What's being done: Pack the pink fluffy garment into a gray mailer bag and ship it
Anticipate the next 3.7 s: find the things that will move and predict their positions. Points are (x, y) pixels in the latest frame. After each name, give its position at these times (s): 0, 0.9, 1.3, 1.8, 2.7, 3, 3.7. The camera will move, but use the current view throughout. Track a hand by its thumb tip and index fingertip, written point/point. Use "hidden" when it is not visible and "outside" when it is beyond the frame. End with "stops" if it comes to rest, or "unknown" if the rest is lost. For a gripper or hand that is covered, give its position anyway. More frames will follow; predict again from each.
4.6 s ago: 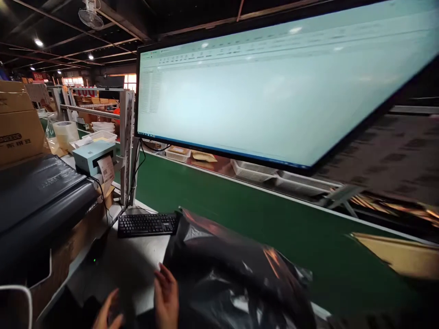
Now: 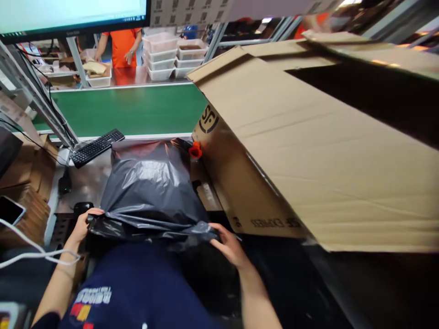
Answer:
gray plastic mailer bag: (150, 189) (153, 191) (154, 191) (152, 191) (153, 208) (147, 213) (143, 213)
left hand: (99, 219)/(101, 216) (79, 234)/(75, 236) (78, 222)/(75, 218) (130, 251)/(128, 254) (124, 297)/(124, 303) (123, 292)/(126, 298) (123, 291)/(124, 290)
right hand: (209, 237)/(205, 227) (245, 270)/(247, 269) (243, 248)/(248, 250) (239, 242)/(242, 243) (247, 298)/(252, 301) (247, 314)/(253, 314) (149, 286)/(153, 297)

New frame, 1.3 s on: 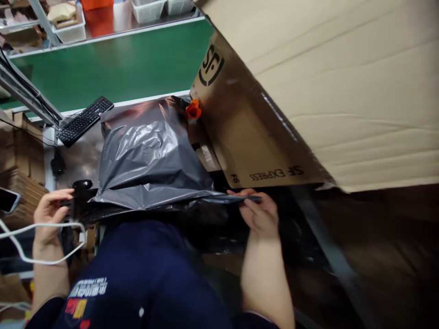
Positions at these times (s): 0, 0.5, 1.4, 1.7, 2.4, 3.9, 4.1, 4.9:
gray plastic mailer bag: (150, 157) (148, 159) (151, 176) (146, 181) (141, 182) (148, 172) (150, 175) (149, 172)
left hand: (71, 201)/(67, 197) (132, 217)/(131, 220) (132, 254)/(133, 258) (131, 249)/(135, 253) (131, 248)/(132, 247) (140, 210)/(138, 216) unknown
right hand: (242, 198)/(246, 200) (239, 194)/(240, 194) (241, 237)/(245, 239) (240, 249)/(244, 248) (153, 242)/(158, 249) (145, 242)/(145, 247) (148, 243)/(147, 246) (151, 236)/(151, 245)

